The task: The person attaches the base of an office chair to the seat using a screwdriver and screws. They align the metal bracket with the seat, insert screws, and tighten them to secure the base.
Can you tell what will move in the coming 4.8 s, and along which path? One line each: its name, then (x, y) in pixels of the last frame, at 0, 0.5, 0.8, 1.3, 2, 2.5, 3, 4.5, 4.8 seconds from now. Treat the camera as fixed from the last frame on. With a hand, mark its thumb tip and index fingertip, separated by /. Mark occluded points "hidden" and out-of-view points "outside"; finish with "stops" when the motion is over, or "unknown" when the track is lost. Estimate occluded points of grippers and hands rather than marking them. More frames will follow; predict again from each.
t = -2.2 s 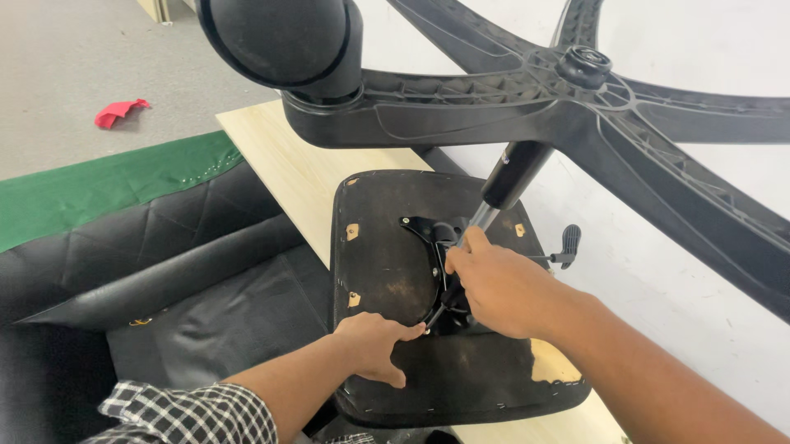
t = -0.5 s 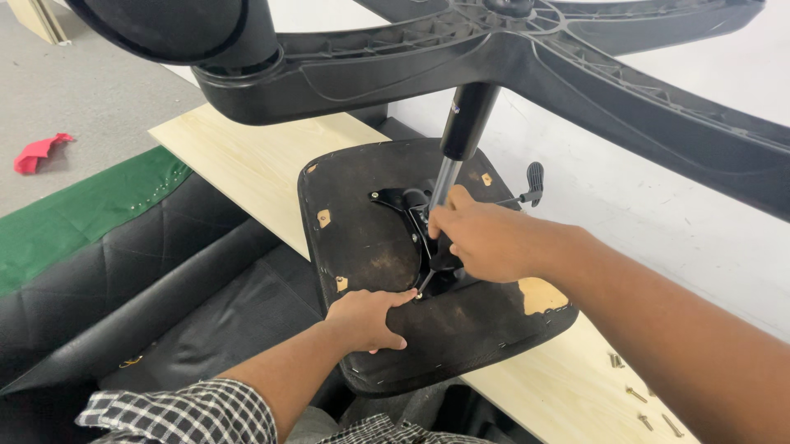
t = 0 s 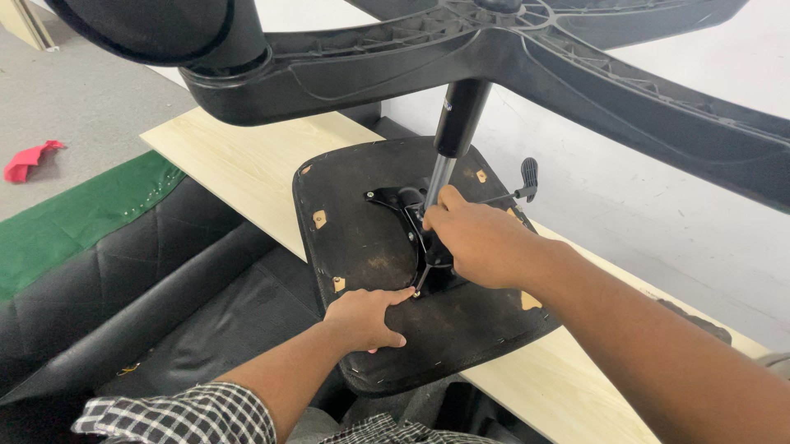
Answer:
black-handled screwdriver: (433, 254) (512, 273) (563, 301) (490, 317) (398, 303) (414, 317) (423, 361) (439, 301) (429, 322)
left hand: (401, 345)/(409, 294) (404, 342)/(413, 285) (417, 329)/(422, 287) (484, 331)/(472, 308) (394, 307)/(370, 315) (413, 335)/(384, 332) (418, 398)/(388, 381) (440, 360)/(437, 331) (427, 391)/(424, 346)
right hand: (461, 252)/(439, 228) (558, 249)/(547, 272) (613, 312)/(602, 331) (540, 313)/(515, 326) (551, 310)/(538, 320) (523, 345)/(522, 347) (455, 377)/(466, 359) (441, 358)/(455, 345) (422, 359)/(417, 352)

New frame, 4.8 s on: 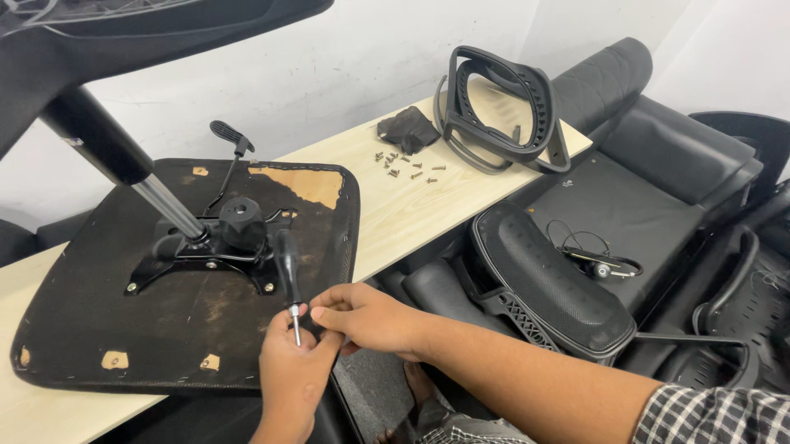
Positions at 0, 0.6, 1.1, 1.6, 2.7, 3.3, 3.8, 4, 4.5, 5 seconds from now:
black office chair (seat with wheeled base): (197, 232) (197, 232) (197, 232) (197, 232) (190, 235) (188, 236) (189, 242) (189, 242) (185, 241) (192, 238)
black-handled screwdriver: (291, 291) (318, 298) (320, 292) (335, 266) (392, 267) (392, 258) (388, 244) (393, 247) (382, 249) (384, 244)
left hand: (342, 322)/(310, 308) (376, 369)/(323, 308) (372, 370)/(326, 293) (278, 348)/(242, 318) (270, 212)/(260, 212) (258, 212)/(251, 215) (263, 218)/(225, 222) (263, 225)/(226, 227) (258, 210)/(220, 219) (266, 219)/(243, 226)
right hand: (315, 312)/(309, 316) (319, 344)/(315, 348) (316, 340)/(313, 336) (346, 292)/(345, 302) (401, 283)/(415, 303) (398, 272)/(412, 298) (400, 260)/(427, 287) (403, 262)/(429, 289) (392, 265)/(423, 290) (393, 260)/(423, 284)

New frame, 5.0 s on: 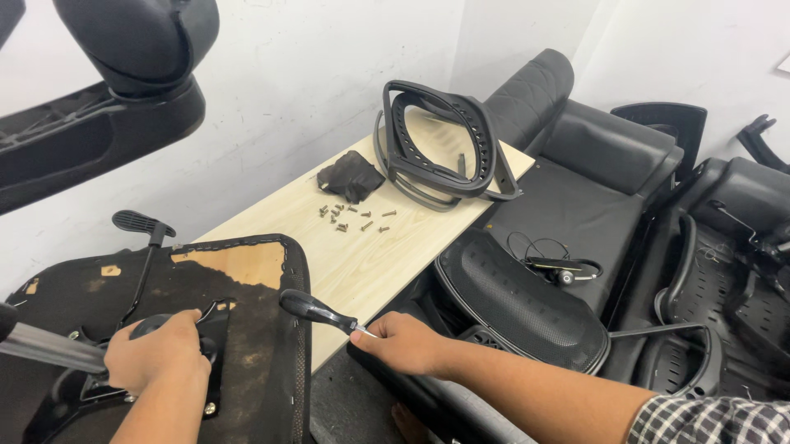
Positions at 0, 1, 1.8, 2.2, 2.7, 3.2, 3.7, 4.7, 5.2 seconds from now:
black office chair (seat with wheeled base): (99, 361) (96, 362) (76, 377) (70, 371) (94, 350) (108, 349) (100, 358) (113, 333) (112, 327)
black-handled screwdriver: (338, 321) (330, 308) (308, 298) (304, 291) (324, 292) (347, 288) (364, 296) (368, 307) (378, 311)
left hand: (194, 316)/(167, 330) (202, 321)/(176, 314) (31, 289)/(32, 317) (9, 300)/(3, 332) (59, 277)/(28, 305) (94, 288)/(67, 307) (203, 318)/(177, 324) (203, 330)/(178, 321) (204, 334)/(178, 321)
right hand: (351, 337)/(389, 359) (345, 322)/(370, 342) (324, 310)/(348, 327) (321, 302)/(334, 324) (342, 303)/(357, 324) (366, 299)/(382, 320) (380, 307)/(399, 331) (383, 320)/(405, 347) (393, 322)/(417, 349)

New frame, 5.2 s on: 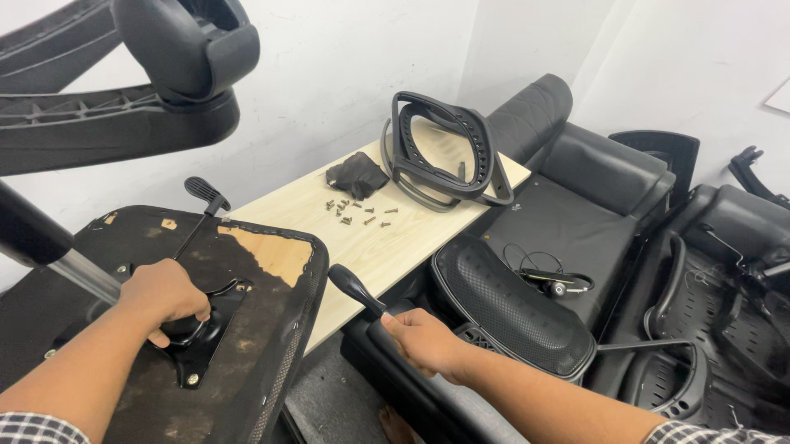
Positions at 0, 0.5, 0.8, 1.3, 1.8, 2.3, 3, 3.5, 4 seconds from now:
black office chair (seat with wheeled base): (120, 298) (118, 303) (117, 307) (102, 316) (99, 325) (103, 334) (119, 329) (126, 326) (102, 312)
black-handled screwdriver: (369, 302) (363, 303) (358, 307) (370, 301) (369, 273) (354, 261) (368, 255) (371, 253) (349, 243)
left hand: (204, 314)/(181, 301) (195, 340)/(189, 306) (191, 347)/(187, 311) (181, 339)/(175, 316) (111, 289)/(117, 314) (1, 242)/(11, 255) outside (21, 251)/outside (134, 287)/(127, 303)
right hand: (383, 314)/(404, 341) (378, 314)/(399, 339) (372, 320)/(394, 342) (388, 309)/(391, 334) (386, 280)/(383, 294) (373, 267)/(369, 281) (388, 262)/(385, 274) (388, 258)/(386, 266) (383, 251)/(377, 244)

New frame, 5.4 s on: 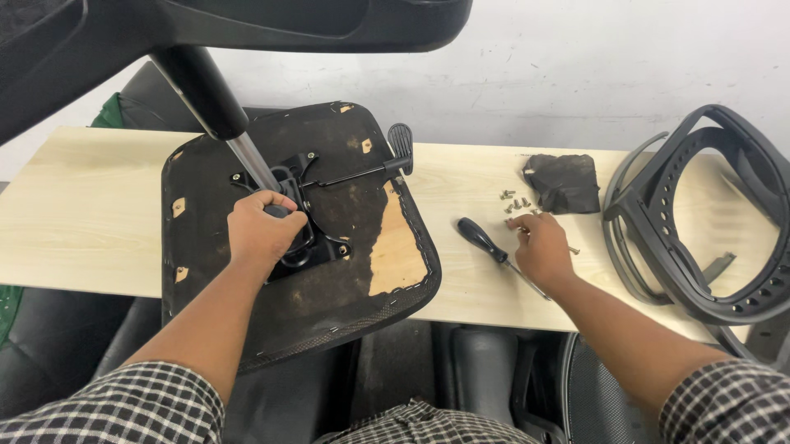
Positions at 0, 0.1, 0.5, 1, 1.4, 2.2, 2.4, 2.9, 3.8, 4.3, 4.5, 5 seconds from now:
small metal screw: (518, 229) hidden hidden hidden hidden hidden hidden hidden hidden (305, 333) (288, 351) hidden
left hand: (300, 218)/(292, 213) (300, 219)/(292, 215) (299, 224)/(287, 214) (289, 271)/(287, 228) (266, 273)/(264, 220) (220, 302)/(155, 272) (219, 303)/(161, 288) (221, 309)/(180, 327) (231, 327)/(240, 348) (213, 347)/(236, 347) (193, 332)/(224, 339) (201, 300)/(224, 307)
right hand: (523, 234)/(511, 227) (509, 235)/(501, 228) (467, 274)/(459, 269) (415, 319)/(400, 310) (392, 325)/(408, 323) (380, 328)/(388, 328) (370, 330)/(371, 333) (374, 327)/(371, 335) (399, 302)/(405, 301) (316, 329)/(307, 323) (290, 332)/(289, 331) (353, 335)/(352, 356)

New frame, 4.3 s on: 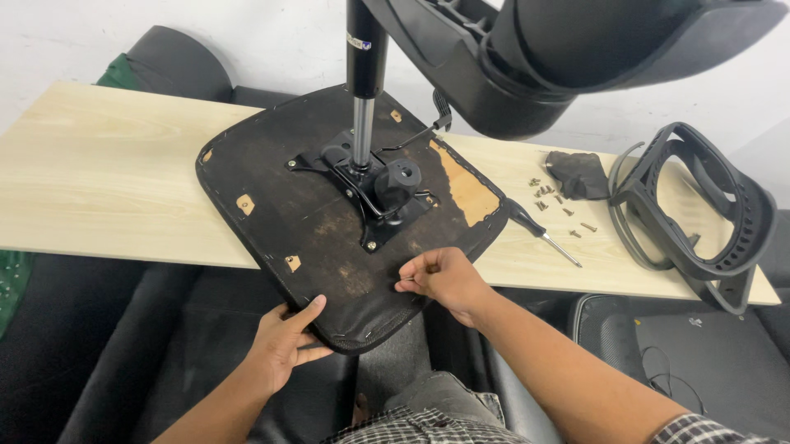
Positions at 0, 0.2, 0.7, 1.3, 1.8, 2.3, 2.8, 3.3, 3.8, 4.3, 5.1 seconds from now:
black-handled screwdriver: (537, 229) (537, 229) (537, 229) (537, 229) (537, 229) (537, 229) (537, 229) (537, 229) (537, 229) (512, 241) (388, 223)
small metal screw: (405, 282) (390, 298) hidden hidden (414, 277) (328, 274) (329, 273) (319, 280) stops
left hand: (323, 294)/(317, 305) (297, 283)/(301, 298) (293, 256)/(301, 268) (317, 275)/(318, 291) (334, 293)/(324, 307) (323, 300)/(311, 293) (323, 296)/(313, 288) (331, 287)/(326, 284) (330, 281)/(328, 276) (328, 282)/(328, 279) (325, 284)/(325, 282)
right hand: (416, 279)/(407, 274) (394, 281)/(389, 281) (436, 288)/(438, 305) (450, 277)/(455, 274) (418, 259)/(415, 265) (336, 270)/(329, 267) (334, 267)/(329, 263) (324, 278)/(326, 276) (489, 211)/(496, 218) (522, 256)/(516, 234) (386, 235)/(390, 183)

